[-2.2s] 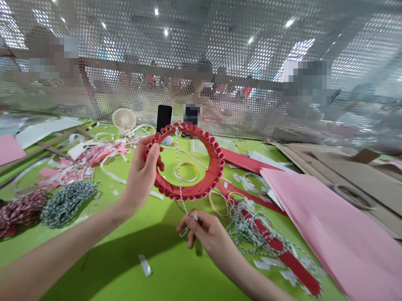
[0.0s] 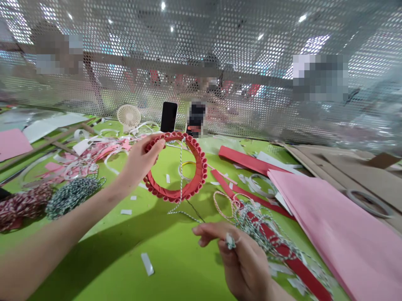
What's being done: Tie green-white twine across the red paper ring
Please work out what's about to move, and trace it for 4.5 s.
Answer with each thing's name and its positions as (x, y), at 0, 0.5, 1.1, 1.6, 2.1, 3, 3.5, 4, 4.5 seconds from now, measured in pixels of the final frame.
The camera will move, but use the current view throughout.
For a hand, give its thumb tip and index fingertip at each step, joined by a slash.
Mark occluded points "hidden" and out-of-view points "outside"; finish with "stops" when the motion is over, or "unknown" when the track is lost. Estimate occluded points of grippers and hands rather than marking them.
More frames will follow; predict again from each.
red paper ring: (175, 166) (178, 169) (188, 177) (197, 180) (186, 194) (187, 195) (190, 191) (183, 183) (177, 175)
green-white twine: (180, 199) (183, 200) (193, 200) (197, 206) (174, 216) (177, 219) (185, 219) (180, 212) (178, 207)
left hand: (166, 140)/(169, 140) (168, 142)/(170, 140) (179, 147)/(181, 143) (175, 138)/(184, 142) (173, 135)/(181, 148) (178, 145)/(182, 159) (180, 148)/(182, 161) (178, 148)/(180, 157) (167, 138)/(171, 150)
right hand: (217, 242)/(200, 231) (213, 237)/(196, 226) (200, 228)/(187, 207) (202, 219)/(194, 210) (252, 176)/(248, 173) (232, 187)/(226, 191) (199, 242)/(189, 237) (219, 197)/(205, 185) unknown

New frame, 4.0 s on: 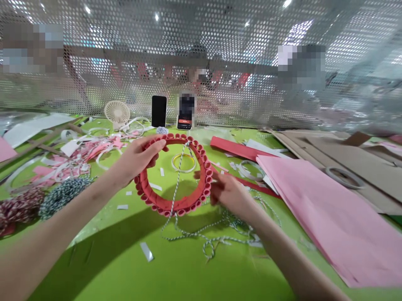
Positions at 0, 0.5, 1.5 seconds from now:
red paper ring: (174, 175) (167, 167) (163, 158)
green-white twine: (174, 203) (171, 198) (166, 189)
left hand: (166, 141)/(169, 149) (154, 132)/(159, 144) (150, 131)/(154, 138)

